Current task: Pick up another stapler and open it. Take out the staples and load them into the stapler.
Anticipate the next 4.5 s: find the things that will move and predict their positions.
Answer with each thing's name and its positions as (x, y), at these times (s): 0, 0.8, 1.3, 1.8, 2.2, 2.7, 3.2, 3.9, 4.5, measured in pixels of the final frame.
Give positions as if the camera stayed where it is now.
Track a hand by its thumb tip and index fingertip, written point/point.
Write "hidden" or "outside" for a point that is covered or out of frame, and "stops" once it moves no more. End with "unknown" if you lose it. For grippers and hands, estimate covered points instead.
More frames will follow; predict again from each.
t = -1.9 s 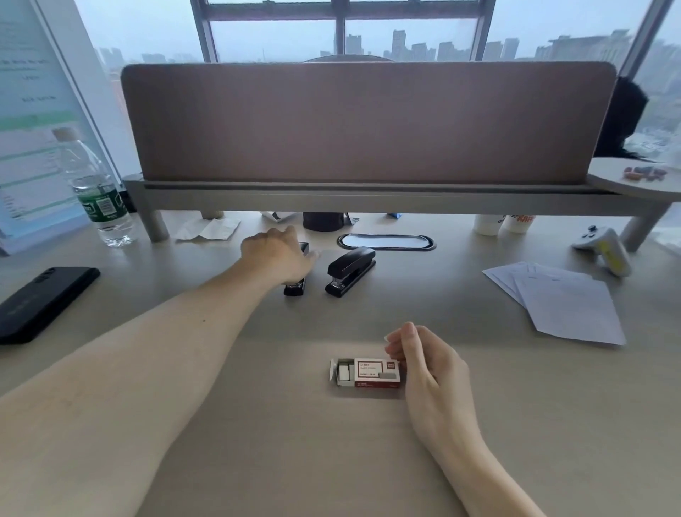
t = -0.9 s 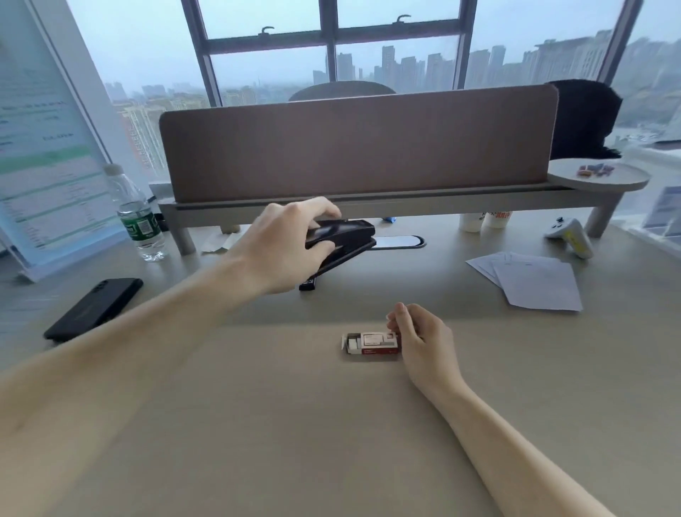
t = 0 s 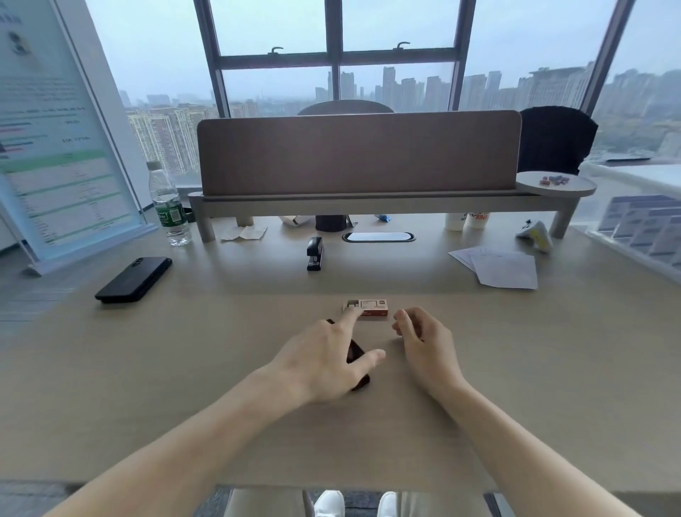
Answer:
large black stapler: (351, 355) (364, 338) (333, 341) (326, 340) (326, 340) (325, 339) (326, 340) (326, 337) (335, 338)
left hand: (379, 349)/(364, 305) (383, 344)/(374, 326) (317, 299)/(321, 299) (285, 332)/(285, 328) (289, 344)/(286, 334) (287, 342)/(289, 333) (283, 328)/(284, 321) (272, 326)/(275, 320) (343, 290)/(349, 295)
right hand: (400, 312)/(393, 323) (374, 359)/(371, 327) (372, 360)/(377, 334) (382, 354)/(384, 331) (386, 353)/(383, 335) (385, 352)/(381, 333) (381, 350)/(380, 329) (380, 349)/(380, 335) (397, 305)/(385, 309)

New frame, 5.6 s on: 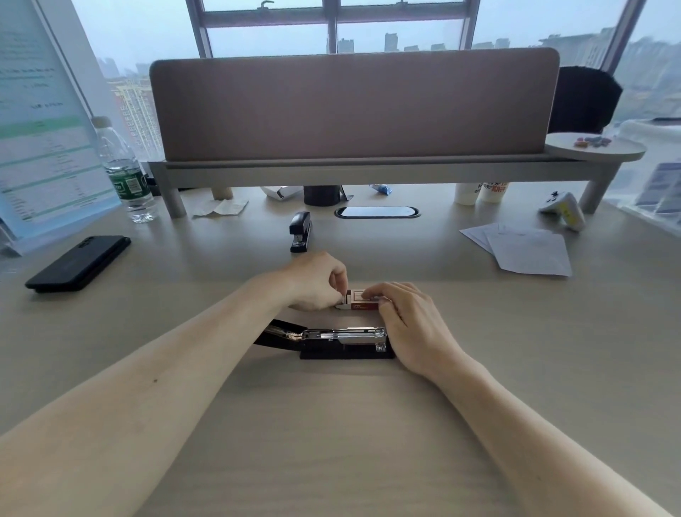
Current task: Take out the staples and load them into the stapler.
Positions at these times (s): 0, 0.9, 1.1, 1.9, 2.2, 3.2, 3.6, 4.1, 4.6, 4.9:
large black stapler: (317, 341) (317, 341) (317, 341) (317, 341) (332, 343) (330, 342) (331, 342) stops
small strip of staples: hidden (355, 292) (355, 297) (363, 313) (368, 329) (367, 327) (367, 329) (365, 335) hidden hidden
left hand: (336, 296)/(343, 297) (351, 290)/(352, 292) (349, 293)/(353, 294) (359, 321)/(356, 313) (364, 335)/(368, 329) (359, 331)/(363, 327) (359, 334)/(365, 331) (362, 343)/(366, 336) (364, 346)/(374, 337) (370, 346)/(378, 338)
right hand: (384, 301)/(363, 299) (362, 295)/(361, 288) (359, 301)/(360, 289) (369, 309)/(379, 293) (373, 349)/(372, 315) stops

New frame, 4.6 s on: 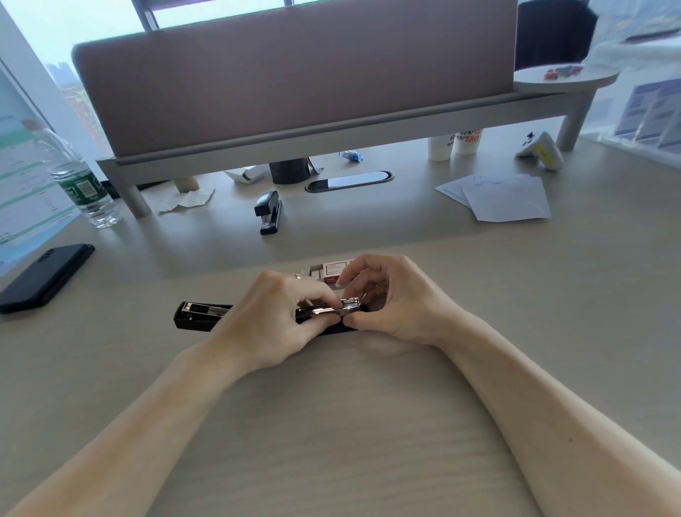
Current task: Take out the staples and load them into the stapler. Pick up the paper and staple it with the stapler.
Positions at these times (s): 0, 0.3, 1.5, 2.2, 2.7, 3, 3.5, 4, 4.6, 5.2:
large black stapler: (304, 316) (307, 315) (309, 306) (336, 306) (341, 305) (336, 310) (347, 308) (351, 305) (350, 304) (345, 306)
white sheet of paper: (508, 199) (508, 199) (508, 199) (508, 199) (508, 199) (508, 199) (508, 199) (498, 197) (494, 200) (414, 181)
left hand: (336, 318)/(345, 309) (342, 317)/(350, 308) (318, 305)/(308, 273) (342, 259)/(321, 311) (347, 262)/(325, 313) (337, 264)/(326, 296) (345, 265)/(348, 285) (346, 267)/(340, 298) (346, 267)/(341, 300) (345, 261)/(340, 277)
right hand: (349, 318)/(343, 287) (348, 318)/(343, 287) (345, 320)/(344, 279) (347, 317)/(343, 268) (349, 318)/(346, 274) (380, 318)/(365, 280) (495, 186)/(513, 183) (481, 209)/(527, 189) (480, 211)/(514, 192) (432, 209)/(429, 190)

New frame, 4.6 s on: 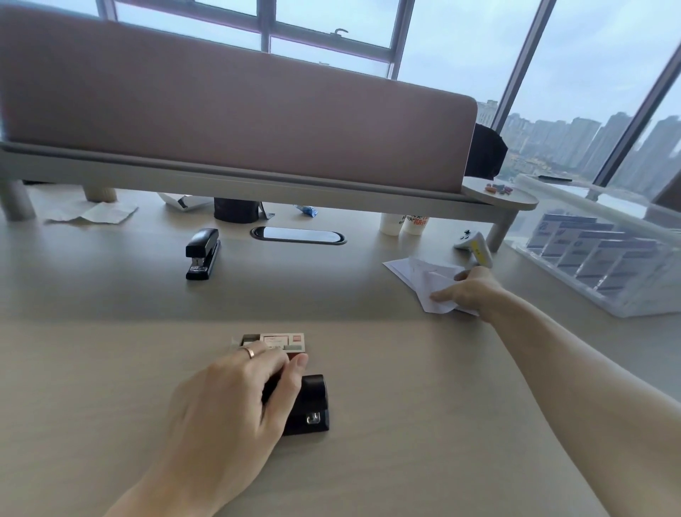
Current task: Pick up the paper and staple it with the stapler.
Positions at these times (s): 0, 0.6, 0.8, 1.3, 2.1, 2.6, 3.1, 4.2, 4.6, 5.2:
large black stapler: (293, 405) (287, 413) (287, 413) (287, 413) (286, 422) (298, 421) (291, 407) (296, 412) stops
white sheet of paper: (439, 288) (386, 269) (374, 316) (351, 376) (366, 398) (362, 404) stops
left hand: (296, 357)/(279, 394) (300, 356)/(287, 369) (330, 378)/(307, 310) (293, 362)/(314, 332) (289, 366)/(295, 376) (302, 364)/(307, 367) (342, 314)/(326, 296) (338, 317)/(320, 306) (333, 317)/(319, 307) (337, 322)/(324, 322)
right hand: (426, 296)/(455, 283) (402, 304)/(397, 280) (389, 351)/(375, 323) (361, 344)/(356, 331) (378, 377)/(386, 333) (373, 381)/(377, 341) stops

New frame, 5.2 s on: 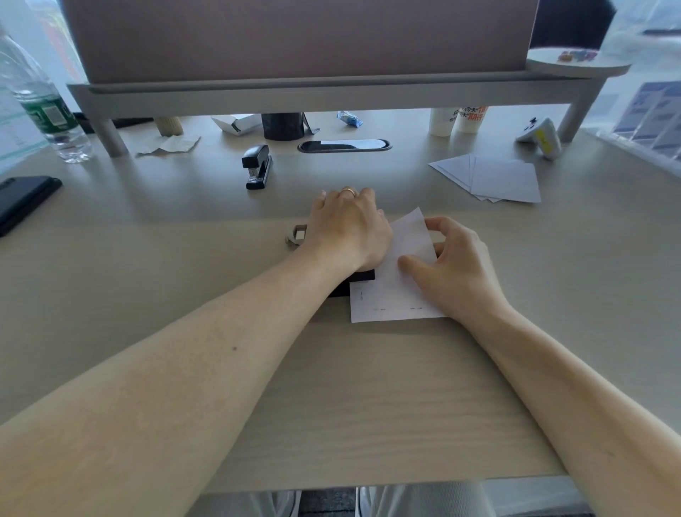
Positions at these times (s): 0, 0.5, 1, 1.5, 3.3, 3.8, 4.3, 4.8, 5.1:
large black stapler: (343, 281) (342, 281) (329, 275) (333, 276) (316, 275) stops
white sheet of paper: (395, 270) (396, 271) (396, 272) (416, 234) hidden hidden hidden outside outside
left hand: (374, 207)/(365, 212) (384, 211)/(371, 213) (368, 141)/(383, 173) (356, 237)/(352, 237) unknown
right hand: (407, 257)/(410, 224) (408, 258)/(412, 225) (411, 254)/(415, 221) (431, 219)/(442, 200) unknown

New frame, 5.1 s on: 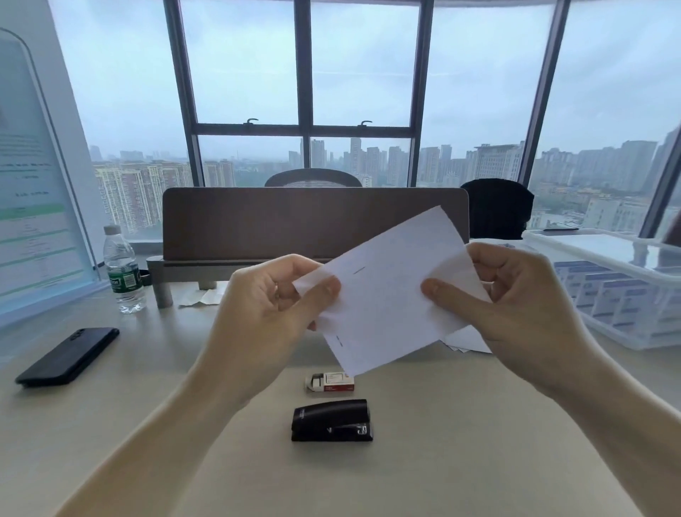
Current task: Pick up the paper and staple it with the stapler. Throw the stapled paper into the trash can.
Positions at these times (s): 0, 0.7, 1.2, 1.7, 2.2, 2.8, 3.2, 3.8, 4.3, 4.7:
white sheet of paper: (389, 290) (584, 337) hidden hidden outside outside outside hidden hidden hidden
left hand: (335, 282)/(343, 287) (445, 289)/(452, 294) outside outside outside outside outside outside (347, 227)/(356, 224) (261, 263)/(269, 262)
right hand: (426, 288)/(428, 273) (676, 337)/(674, 347) unknown

